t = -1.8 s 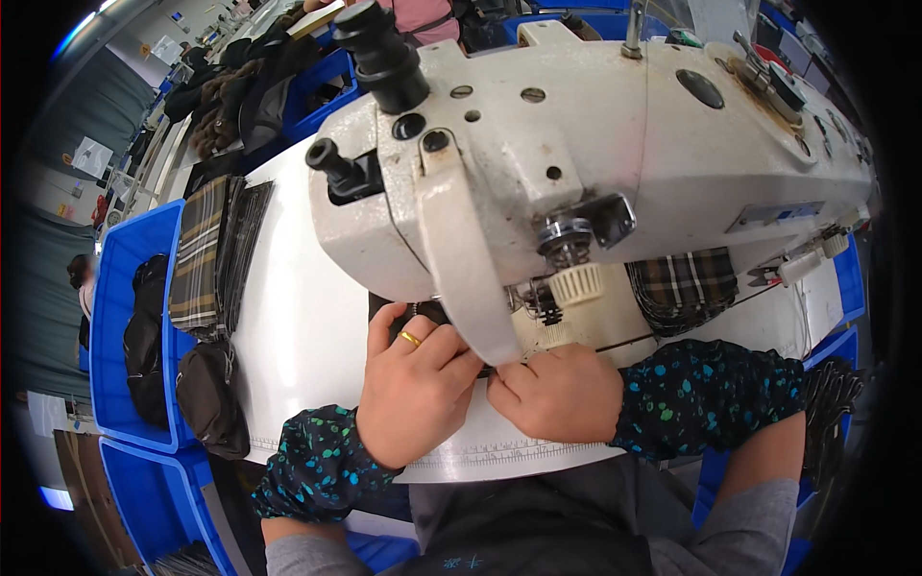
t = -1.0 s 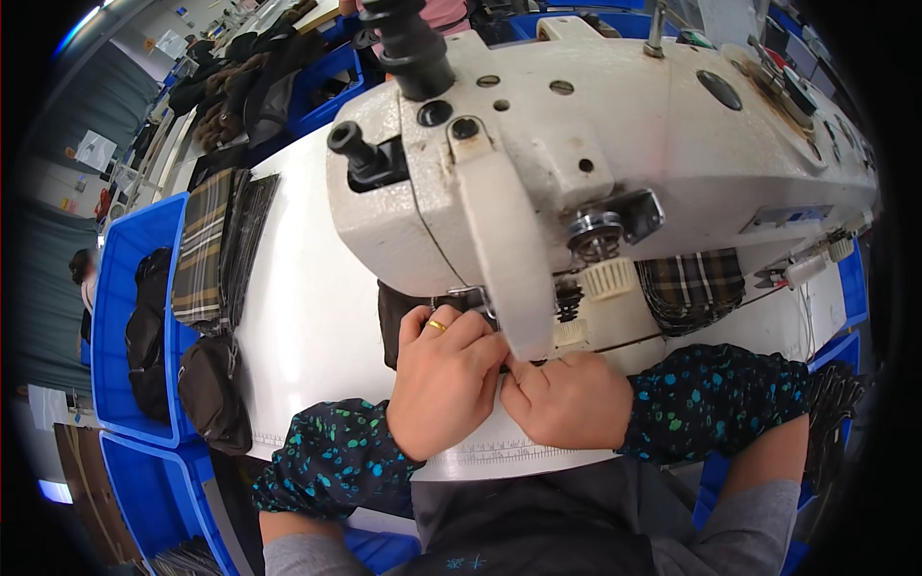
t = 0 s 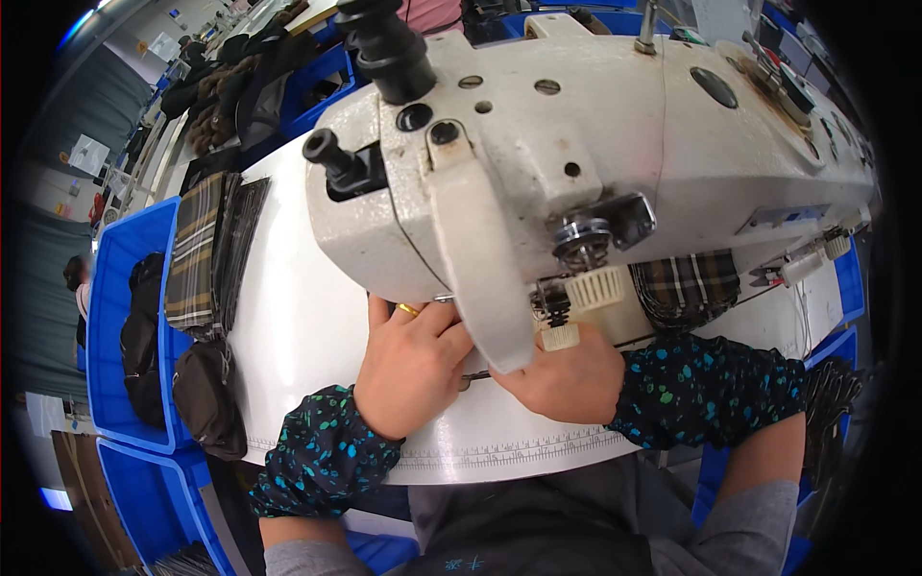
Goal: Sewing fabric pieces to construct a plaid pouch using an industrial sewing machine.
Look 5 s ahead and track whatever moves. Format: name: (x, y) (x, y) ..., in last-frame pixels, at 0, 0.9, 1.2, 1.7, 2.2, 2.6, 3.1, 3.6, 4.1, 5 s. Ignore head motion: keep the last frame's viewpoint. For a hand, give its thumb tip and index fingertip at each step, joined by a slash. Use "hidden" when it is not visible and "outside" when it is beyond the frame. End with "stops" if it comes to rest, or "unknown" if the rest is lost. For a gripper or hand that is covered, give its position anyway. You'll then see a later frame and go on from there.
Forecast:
dark zippered pouch: (432, 310) (389, 308) (444, 348) (475, 379) (460, 375) (446, 370) (448, 364) (448, 336) (668, 402) hidden
rounded plaid fabric panel: (686, 285) (686, 285) (686, 285) (686, 285) (686, 285) (686, 285) (686, 285) (686, 285) (686, 285) (668, 271)
left hand: (451, 348)/(486, 319) (467, 338)/(481, 314) (491, 338)/(488, 322) (490, 348)/(494, 324) (480, 332)/(475, 315) (476, 316)/(467, 301) (447, 302)/(437, 286) (430, 277)/(428, 260) (411, 269)/(396, 265) (440, 269)/(418, 278)
right hand: (518, 371)/(506, 352) (510, 351)/(505, 339) (515, 343)/(510, 337) (522, 344)/(519, 340) (533, 370)/(540, 368) (515, 370)/(500, 348) (520, 385)/(531, 379) (517, 349)/(516, 338) (724, 407)/(718, 392) (677, 268)/(692, 264)

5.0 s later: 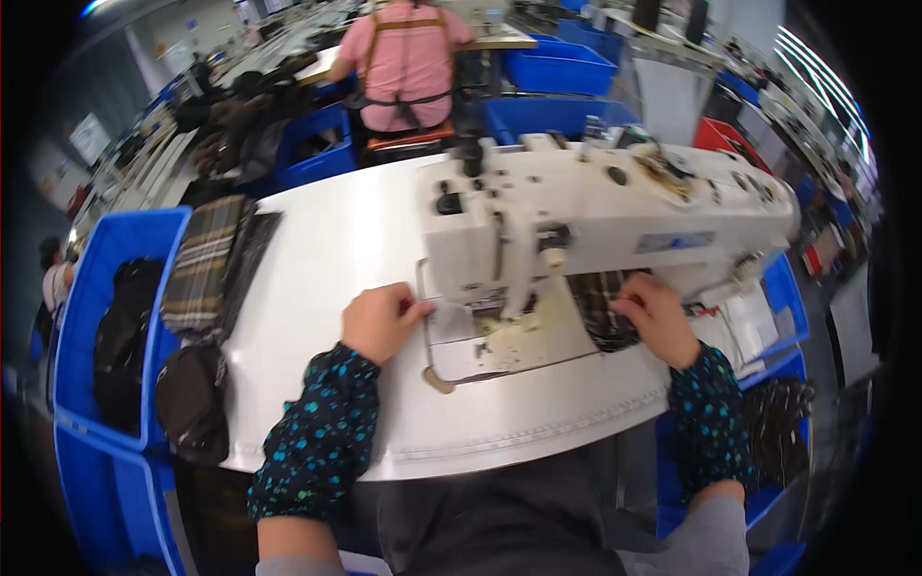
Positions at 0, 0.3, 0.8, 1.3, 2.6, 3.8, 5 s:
dark zippered pouch: (192, 396) (192, 396) (205, 391) (220, 405) (428, 449) (432, 391) (445, 397)
rounded plaid fabric panel: (608, 305) (627, 305) (551, 360) (431, 375) (438, 367) hidden hidden
left hand: (431, 306)/(410, 313) (410, 330)/(395, 325) (181, 402)/(167, 410) (143, 400)/(169, 397) (350, 448)/(364, 444) (464, 343)/(457, 337) (458, 337)/(453, 328)
right hand: (616, 306)/(628, 303) (637, 302)/(648, 300) (580, 396)/(579, 381) (464, 408)/(439, 381) (502, 453)/(484, 457) (497, 427)/(494, 411) (500, 402)/(504, 393)

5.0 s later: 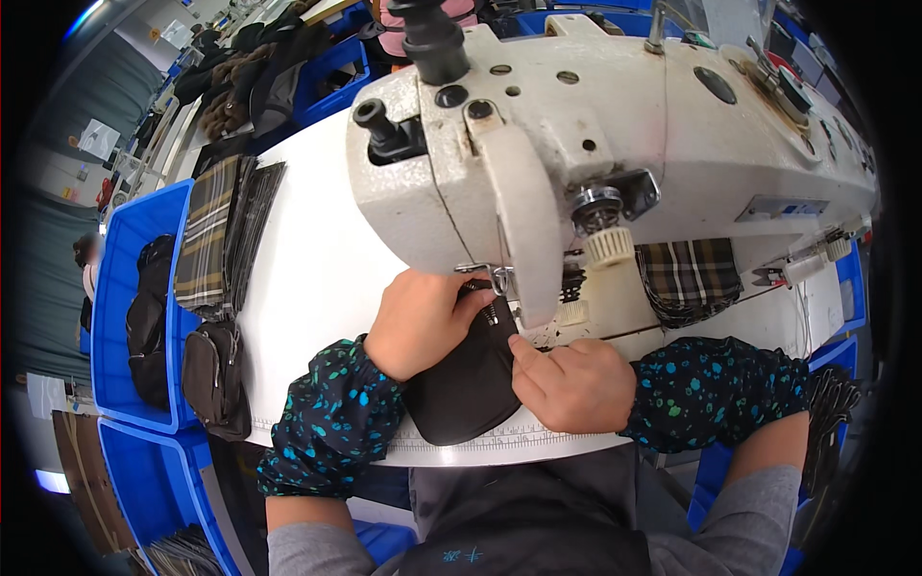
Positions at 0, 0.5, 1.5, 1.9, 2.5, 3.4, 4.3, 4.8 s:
dark zippered pouch: (464, 377) (464, 372) (462, 322) (460, 293) (458, 285) (452, 292) (451, 299) (440, 282)
left hand: (484, 297)/(479, 284) (484, 292)/(476, 260) (459, 260)/(455, 231) (470, 316)/(479, 288) (471, 320)/(485, 302) (495, 333)/(500, 307) (493, 337)/(497, 321) (484, 301)/(485, 283)
right hand: (533, 379)/(537, 369) (533, 378)/(536, 363) (532, 323)/(517, 305) (521, 299)/(533, 298) (530, 313)/(539, 312) (537, 328)/(535, 322) (536, 361)/(532, 341) (536, 336)/(519, 312)

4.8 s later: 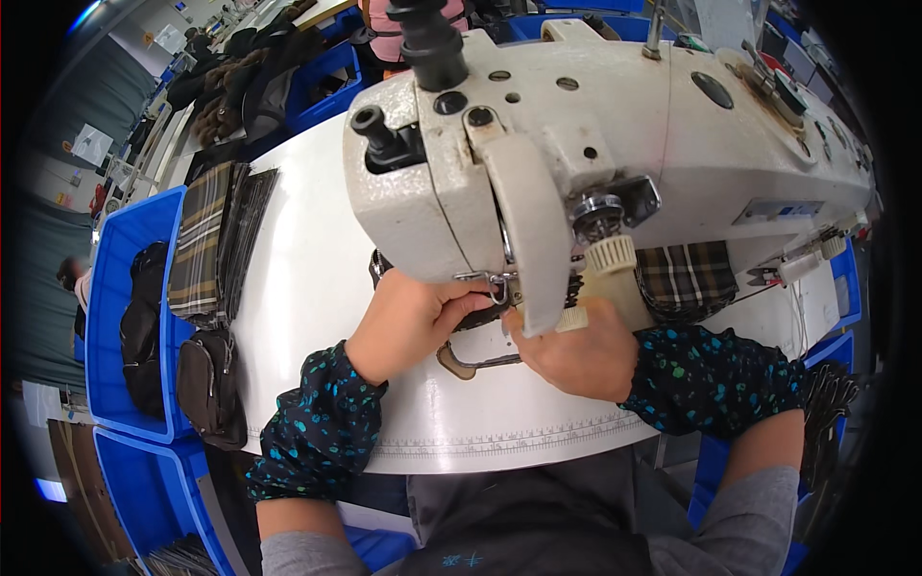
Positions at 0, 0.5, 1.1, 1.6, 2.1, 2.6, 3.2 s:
dark zippered pouch: (435, 288) (437, 287) (437, 285) (436, 286) (427, 283) (425, 279) (450, 340)
left hand: (480, 307)/(481, 288) (483, 311)/(484, 290) (479, 307)/(484, 289) (481, 310)/(487, 294) (479, 297)/(478, 279) (481, 289)/(479, 267) (476, 287)/(473, 257)
right hand: (532, 340)/(515, 317) (535, 348)/(514, 323) (523, 328)/(516, 311) (515, 323)/(540, 326) (524, 325)/(524, 309) (527, 325)/(514, 302) (521, 332)/(518, 327)

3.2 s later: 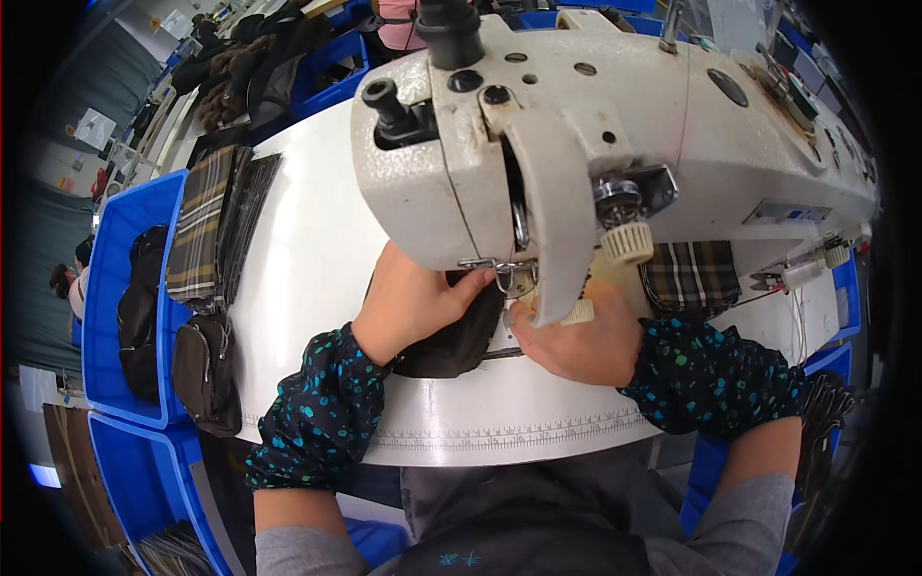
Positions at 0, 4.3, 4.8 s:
dark zippered pouch: (451, 331) (425, 330) (444, 323)
right hand: (522, 326)/(520, 320) (527, 329)/(506, 316) (519, 348)/(522, 339)

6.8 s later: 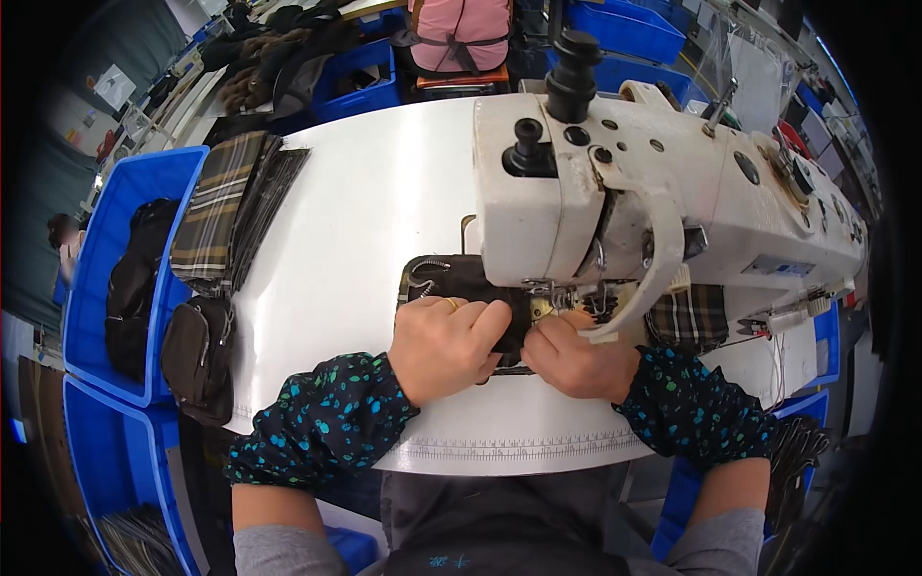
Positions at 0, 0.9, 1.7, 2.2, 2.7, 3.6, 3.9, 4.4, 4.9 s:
dark zippered pouch: (458, 295) (459, 301) (446, 287) (449, 286) (450, 286) (451, 290) (446, 286) (442, 296) (459, 347)
left hand: (484, 347)/(492, 322) (489, 346)/(504, 329) (487, 322)/(491, 301) (504, 309)/(509, 275) (501, 320)/(508, 288) (507, 321)/(502, 287) (500, 308)/(500, 267) (503, 307)/(498, 274) (496, 304)/(498, 273)
right hand: (556, 342)/(558, 343) (526, 378)/(515, 353) (530, 354)/(515, 328) (530, 326)/(519, 319) (538, 322)/(544, 324) (541, 330)/(539, 323) (530, 338)/(541, 336) (528, 337)/(534, 330) (531, 353)/(518, 340)

